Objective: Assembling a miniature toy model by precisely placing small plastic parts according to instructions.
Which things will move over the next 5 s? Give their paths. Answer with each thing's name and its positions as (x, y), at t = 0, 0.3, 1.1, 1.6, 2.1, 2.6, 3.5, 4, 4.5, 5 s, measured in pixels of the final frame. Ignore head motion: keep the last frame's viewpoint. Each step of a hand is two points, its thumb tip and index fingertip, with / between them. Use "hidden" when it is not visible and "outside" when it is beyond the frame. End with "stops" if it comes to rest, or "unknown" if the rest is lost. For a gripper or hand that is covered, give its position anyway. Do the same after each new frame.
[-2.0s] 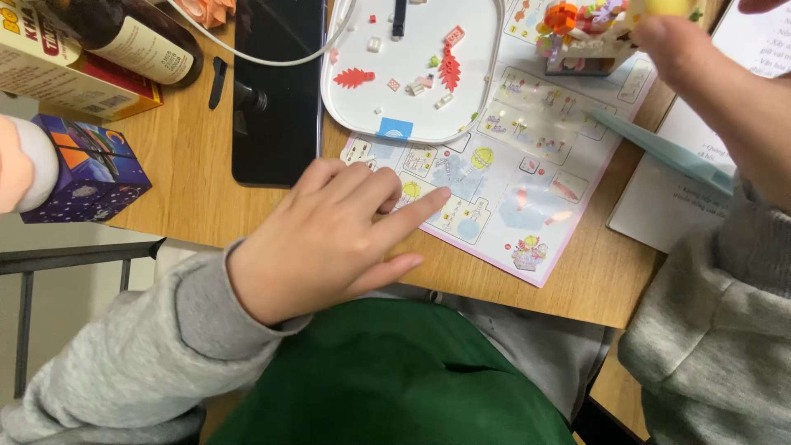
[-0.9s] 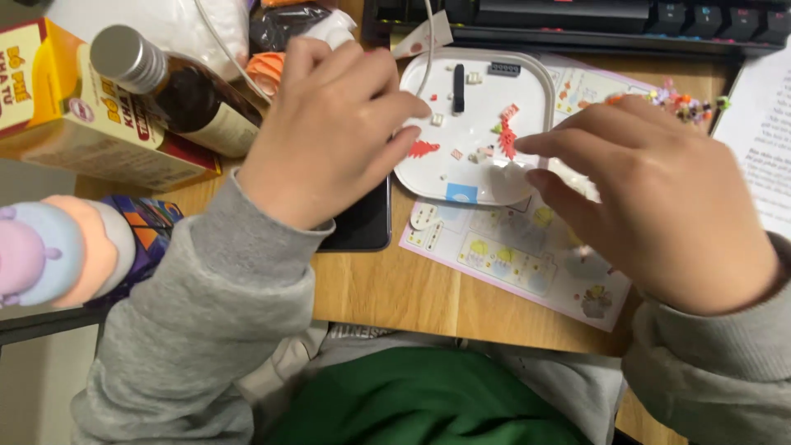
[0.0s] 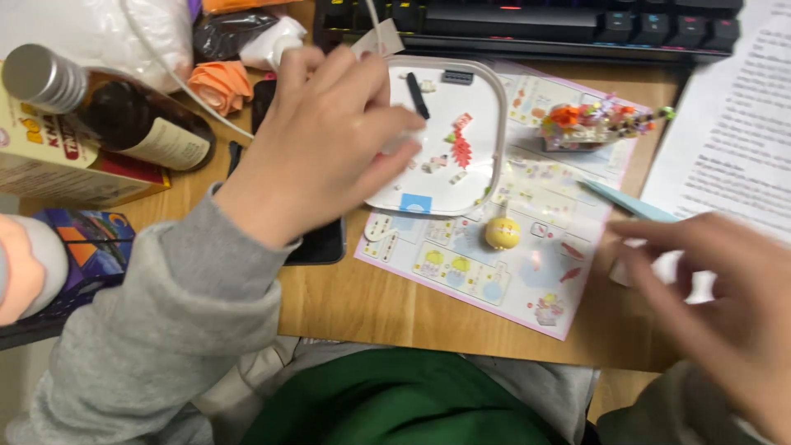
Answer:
tiny white plastic piece: hidden hidden hidden hidden hidden (557, 192) (580, 189) (588, 190) (594, 187) (593, 177)
long black plastic strip: (418, 96) (417, 96) (417, 96) (428, 110) stops
left hand: (415, 142)/(409, 134) (435, 170)/(427, 162) (387, 54)/(390, 65) (388, 67)/(375, 72) (425, 73)/(423, 75) (548, 199)/(558, 193) (576, 203)/(573, 200) (587, 199)/(583, 198) (590, 192)/(587, 185) (583, 197)/(581, 197)
right hand: (622, 256)/(605, 230) (563, 260)/(552, 236) (470, 98)/(461, 106) (465, 97)/(455, 99) (594, 147)/(581, 108) (556, 180)/(575, 164) (577, 171)/(592, 162) (583, 172)/(599, 167) (591, 172)/(604, 166) (597, 175)/(612, 168)

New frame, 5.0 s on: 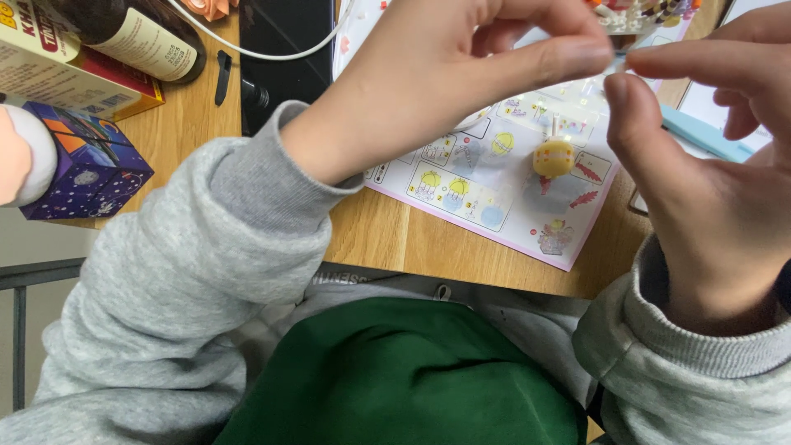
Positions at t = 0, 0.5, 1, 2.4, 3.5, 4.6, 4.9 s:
tiny white plastic piece: (622, 67) (706, 68) (665, 90) (651, 75) (660, 64) (651, 73) (654, 73)
left hand: (596, 56)/(597, 69) (434, 166)/(461, 170) (451, 181)/(467, 175) (580, 48)/outside (483, 304)/(530, 247) (465, 46)/(472, 29) (567, 35)/(520, 2)
right hand: (627, 64)/(647, 52) (708, 80)/(719, 73) (672, 91)/(687, 89) (660, 72)/(668, 78) (671, 68)/(671, 70) (662, 77)/(663, 72) (660, 84)/(664, 68)

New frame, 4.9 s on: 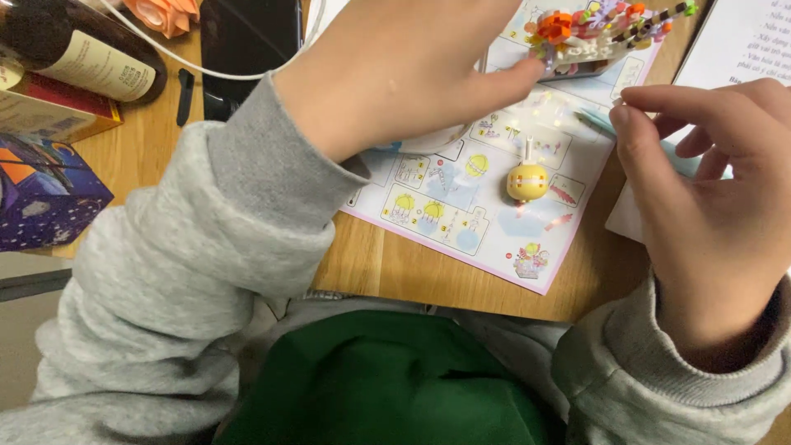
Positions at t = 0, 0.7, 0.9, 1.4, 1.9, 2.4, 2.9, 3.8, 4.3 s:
left hand: (531, 65)/(483, 31) (435, 177)/(411, 86) (437, 178)/(413, 87) (445, 175)/(446, 63) (439, 171)/(429, 73) (448, 177)/(497, 7) (444, 183)/(490, 1) (445, 181)/(492, 2) (447, 180)/outside
right hand: (625, 111)/(628, 96) (638, 109)/(645, 102) (641, 110)/(645, 104) (648, 109)/(647, 98) (646, 108)/(647, 100) (637, 108)/(637, 97) (635, 104)/(637, 106) (638, 101)/(641, 103) (646, 98)/(642, 109)

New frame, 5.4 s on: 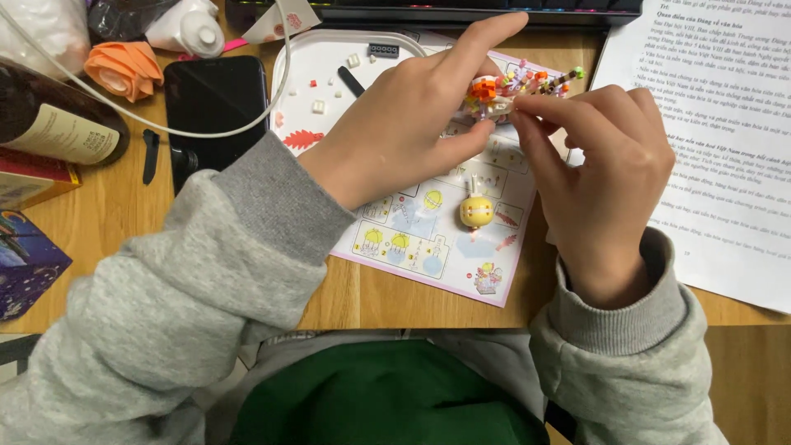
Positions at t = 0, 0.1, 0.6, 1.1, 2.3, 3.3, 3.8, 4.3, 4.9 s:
left hand: (486, 123)/(520, 23) (486, 122)/(518, 28) (491, 130)/(516, 60) (499, 140)/(514, 68) (504, 145)/(502, 88) (505, 150)/(498, 96) (504, 149)/(498, 94) (501, 144)/(493, 100) (500, 143)/(490, 101)
right hand: (519, 100)/(523, 103) (522, 99)/(523, 103) (519, 97)/(522, 100) (520, 99)/(522, 105) (531, 114)/(532, 125) (534, 114)/(533, 110) (533, 110)/(536, 113) (538, 115)/(534, 116) (531, 111)/(529, 115)

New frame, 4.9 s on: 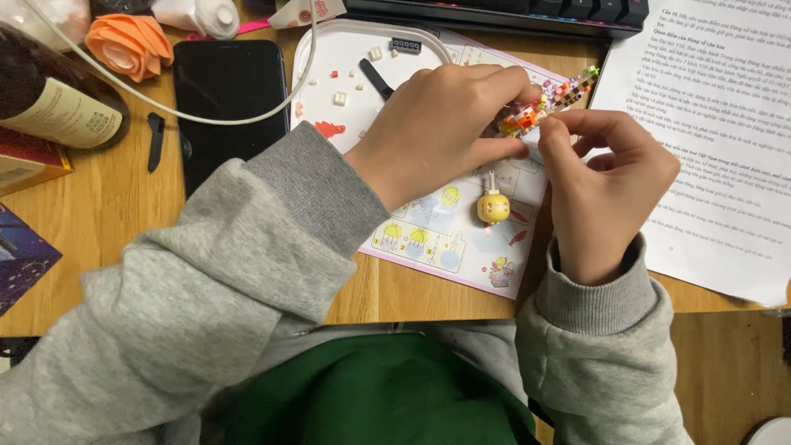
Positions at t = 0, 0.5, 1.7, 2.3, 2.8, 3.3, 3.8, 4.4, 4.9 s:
yellow round toy lantern piece: (493, 208) (493, 208) (493, 208) (493, 208) (493, 208) (493, 208) (493, 208) (604, 142) (601, 126)
colorful miniature brick model: (534, 111) (532, 110) (534, 113) (540, 102) (555, 95) (540, 95) (535, 104) (530, 109) (531, 111)
left hand: (523, 147)/(519, 107) (524, 145)/(515, 111) (531, 151)/(533, 104) (538, 113)/(556, 65) (549, 108)/(562, 52) (529, 111)/(555, 73) (522, 118)/(543, 84) (520, 124)/(539, 92) (523, 124)/(536, 96)
right hand: (554, 119)/(553, 122) (549, 121)/(550, 124) (565, 145)/(564, 119) (590, 164)/(597, 145) (609, 153)/(663, 98) (578, 146)/(602, 88) (574, 178)/(570, 179) (591, 155)/(620, 97) (591, 137)/(633, 108)

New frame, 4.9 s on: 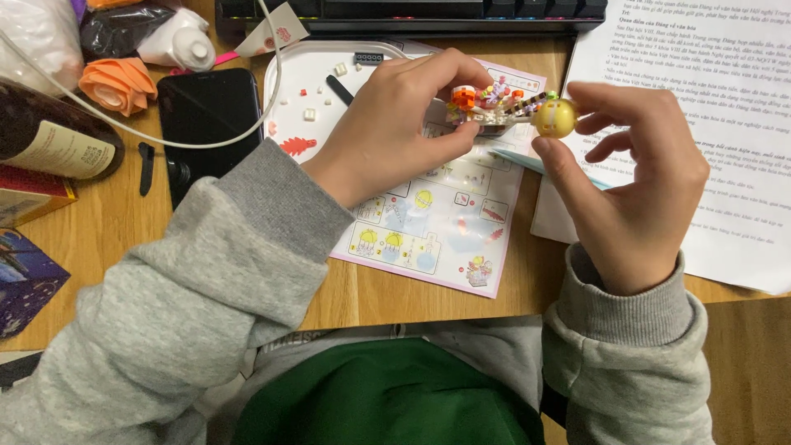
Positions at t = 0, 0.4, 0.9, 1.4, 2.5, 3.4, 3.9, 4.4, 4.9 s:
yellow round toy lantern piece: (554, 117) (522, 116) (517, 114) (525, 111) (530, 106) stops
left hand: (475, 122)/(481, 94) (473, 121)/(481, 96) (472, 121)/(482, 98) (472, 121)/(482, 97) (473, 122)/(482, 97) (329, 146)/(343, 127) (333, 137)/(342, 131) (298, 162)/(298, 157) (314, 238)/(305, 229)
right hand: (541, 130)/(575, 97) (524, 115)/(529, 94) (524, 115)/(525, 97) (529, 118)/(533, 101) (606, 113)/(620, 89) (611, 136)/(611, 124) (589, 136)/(586, 130) (582, 136)/(577, 134) (600, 142)/(598, 132)

